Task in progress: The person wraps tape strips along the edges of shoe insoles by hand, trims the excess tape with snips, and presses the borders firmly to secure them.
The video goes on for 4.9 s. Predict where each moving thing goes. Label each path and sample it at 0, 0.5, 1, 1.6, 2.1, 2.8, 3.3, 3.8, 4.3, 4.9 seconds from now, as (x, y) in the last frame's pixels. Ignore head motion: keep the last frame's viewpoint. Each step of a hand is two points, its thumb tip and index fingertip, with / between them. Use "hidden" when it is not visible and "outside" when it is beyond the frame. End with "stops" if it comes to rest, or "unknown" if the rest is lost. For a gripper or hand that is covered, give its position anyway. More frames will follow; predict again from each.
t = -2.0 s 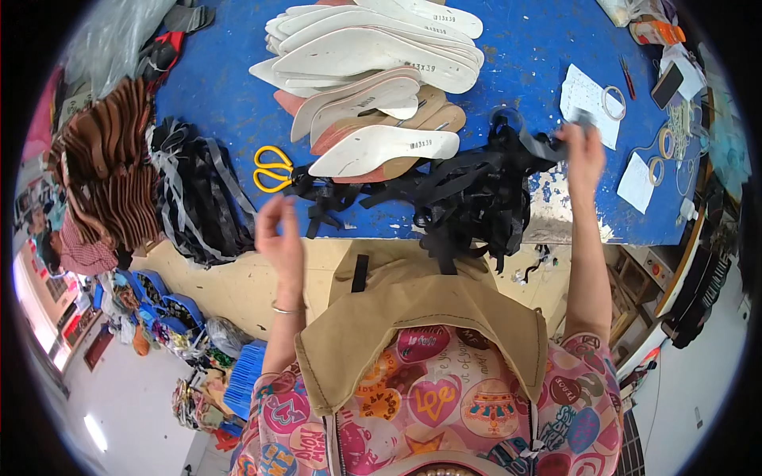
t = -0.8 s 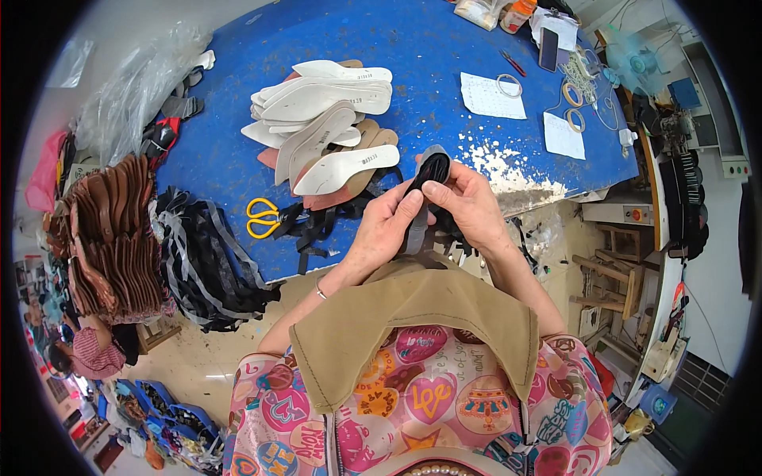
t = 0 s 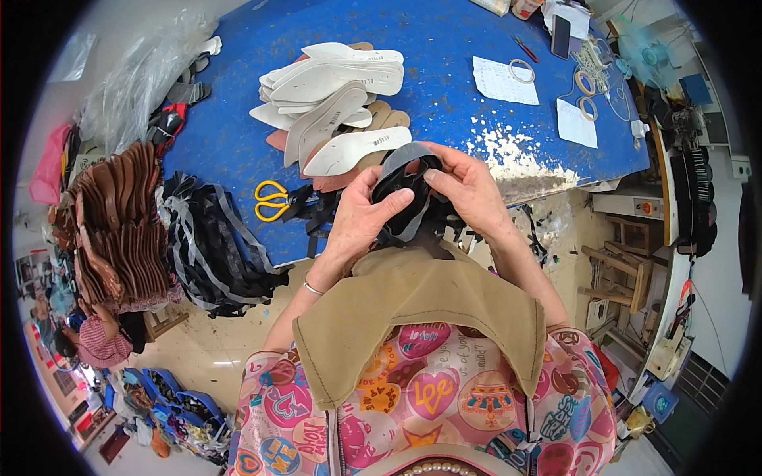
bundle of black tape strips: (405, 181) (403, 182) (400, 180) (400, 180) (538, 80) (537, 16) (422, 92) (321, 111) (331, 156) (463, 295)
left hand: (406, 188)/(405, 173) (403, 187)/(410, 172) (399, 196)/(400, 171) (404, 183)/(396, 163) (471, 20)/(481, 11) outside (169, 119)/(174, 89) (184, 165)/(175, 155) (192, 264)/(179, 254) (315, 303)/(313, 296)
right hand: (428, 174)/(416, 146) (424, 175)/(408, 154) (424, 171)/(405, 157) (412, 188)/(410, 159) (576, 192)/(590, 94) (698, 199)/(702, 183) (655, 151)/(656, 143) unknown

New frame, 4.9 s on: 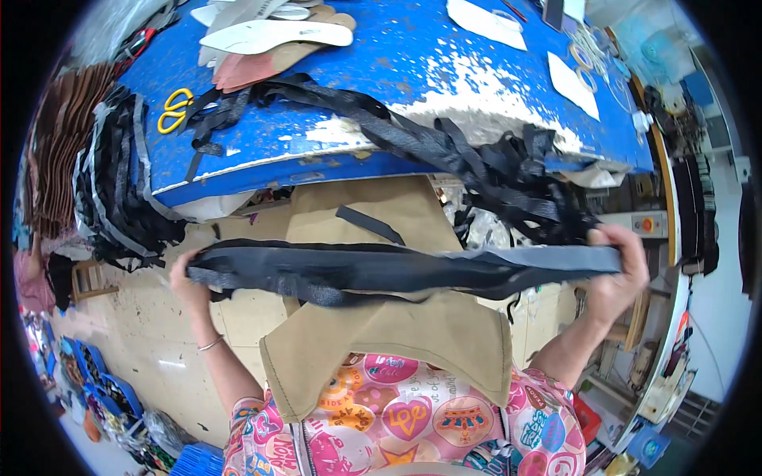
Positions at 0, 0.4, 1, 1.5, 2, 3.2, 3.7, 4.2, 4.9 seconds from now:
bundle of black tape strips: (399, 269) (358, 258) (369, 245) stops
long black tape strip: hidden hidden (302, 115) (322, 162) (324, 157) (401, 159) (295, 148) (242, 135) (464, 112)
left hand: (195, 265)/(193, 252) (221, 289)/(218, 279) (258, 230)/(260, 217) (267, 119)/(289, 123) (228, 180)/(238, 197) (333, 227)/(339, 214) (206, 164)/(219, 140) (228, 209)/(247, 177) (210, 249)/(225, 234)
right hand: (593, 232)/(603, 226) (477, 279)/(480, 260) (327, 149)/(336, 126) (395, 283)/(388, 274) (446, 238)/(443, 229) (465, 169)/(455, 176) (440, 242)/(435, 239) (289, 149)/(277, 127) (585, 54)/(571, 43)

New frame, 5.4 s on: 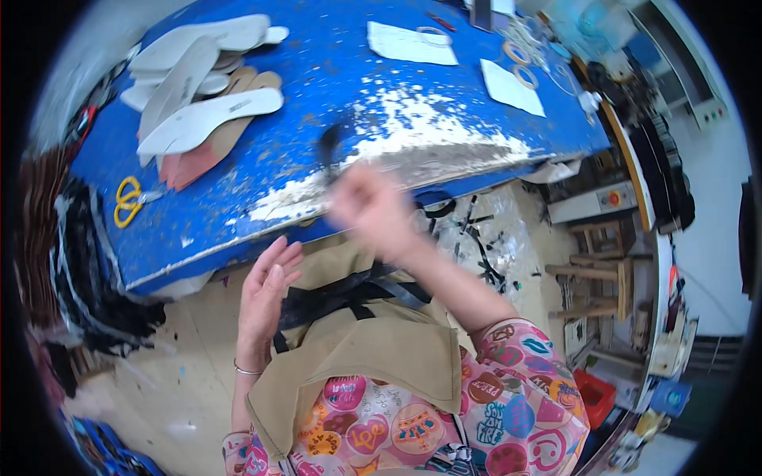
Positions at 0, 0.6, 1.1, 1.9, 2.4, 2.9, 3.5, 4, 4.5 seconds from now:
long black tape strip: (331, 149) (267, 274) (270, 248) (265, 271) (236, 206) (240, 203) (244, 199) (298, 220) (294, 225)
small thread snips: (442, 23) (442, 23) (442, 23) (442, 23) (442, 23) (436, 18) (463, 19) (323, 198) (317, 207)
left hand: (275, 268)/(282, 246) (245, 254)/(256, 241) (252, 245)/(248, 224) (270, 265)/(284, 274) (247, 200)/(256, 195) (245, 200)/(266, 192) (249, 197)/(271, 183) (300, 206)/(317, 213) (292, 224)/(300, 218)
right hand: (350, 192)/(353, 197) (292, 291)/(292, 283) (311, 300)/(309, 293) (328, 229)/(324, 227) (447, 65)/(442, 65) (443, 22)/(446, 17) (460, 23)/(459, 30) (302, 210)/(299, 199) (299, 217)/(291, 211)

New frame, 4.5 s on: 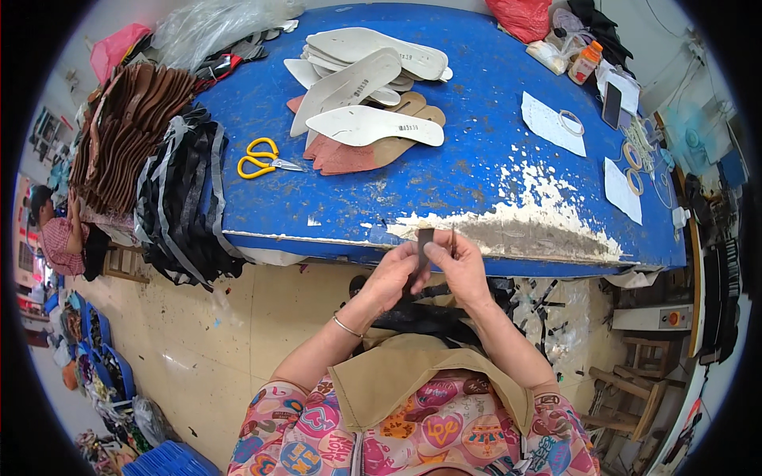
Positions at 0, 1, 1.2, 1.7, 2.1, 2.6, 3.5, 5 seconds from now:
long black tape strip: (423, 250) (427, 222) (380, 208) (371, 203) (401, 211) (429, 235) (476, 252) (395, 170)
small thread snips: (454, 243) (453, 209) (383, 190) (374, 185) (363, 181) (410, 190) (469, 201) (450, 217)
white insole with tan and pink underside: (373, 125) (402, 204) (399, 210) (410, 213) (423, 208) (433, 222) (448, 233) (371, 189)
left hand: (420, 248)/(427, 246) (353, 218)/(351, 204) (360, 220)/(349, 194) (367, 217)/(345, 190) (369, 220)/(367, 212) (378, 222)/(381, 217) (428, 219)/(433, 206) (422, 198)/(417, 178)
right hand: (433, 245)/(427, 237) (435, 214)/(438, 216) (375, 201)/(382, 200) (369, 195)/(375, 196) (373, 202)/(376, 201) (407, 208)/(412, 204) (450, 213)/(452, 212) (428, 214)/(430, 211)

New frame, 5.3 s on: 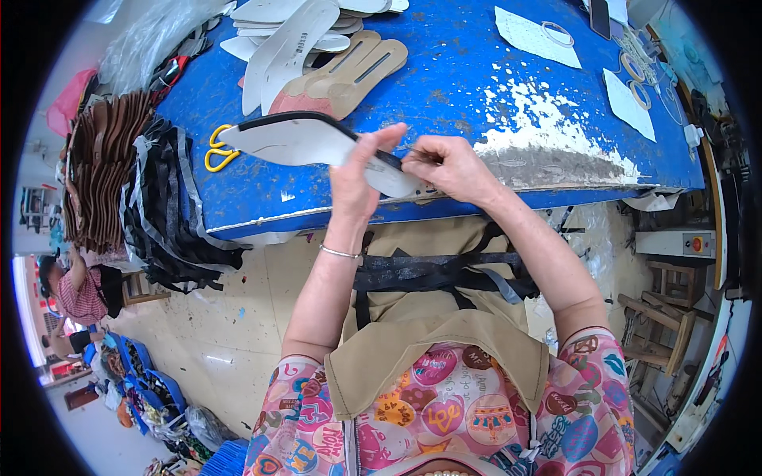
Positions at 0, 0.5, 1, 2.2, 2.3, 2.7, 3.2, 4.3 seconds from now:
long black tape strip: (339, 126) (394, 170) (394, 167) (377, 249) (365, 246) (398, 250) (396, 242) (400, 189)
small thread snips: (426, 157) (428, 195) (444, 179) (419, 266) (416, 253) (442, 239) (438, 233) (399, 218)
white insole with tan and pink underside: (321, 145) (289, 158) (365, 228) (361, 256) (352, 257) (317, 230) (288, 236) (315, 207)
left hand: (371, 135)/(383, 134) (299, 127)/(316, 132) (376, 228)/(360, 201) (385, 257)/(382, 245) (379, 258)/(377, 245) (329, 210)/(329, 202) (299, 270)/(343, 181) (305, 210)/(317, 175)
right hand: (410, 168)/(411, 167) (399, 198)/(397, 200) (413, 185)/(401, 184) (394, 272)/(392, 261) (392, 265)/(389, 258) (412, 257)/(412, 257) (408, 254)/(408, 255) (397, 216)/(389, 215)

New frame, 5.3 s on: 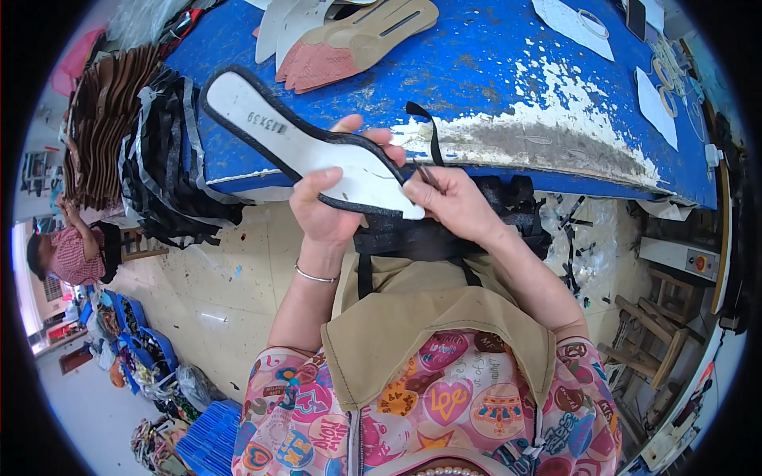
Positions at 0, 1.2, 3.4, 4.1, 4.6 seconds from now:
bundle of black tape strips: (429, 238) (429, 238) (490, 254) (509, 246) (451, 240)
long black tape strip: (431, 131) (431, 131) (707, 215) (721, 201) hidden
white insole with tan and pink underside: (316, 155) (354, 180) (279, 114) stops
left hand: (326, 167)/(351, 115) (239, 149)/(317, 106) (453, 265)/(467, 219) (442, 209)/(463, 187) (370, 239)/(385, 224)
right hand: (412, 181)/(417, 198) (404, 222)/(395, 218) unknown

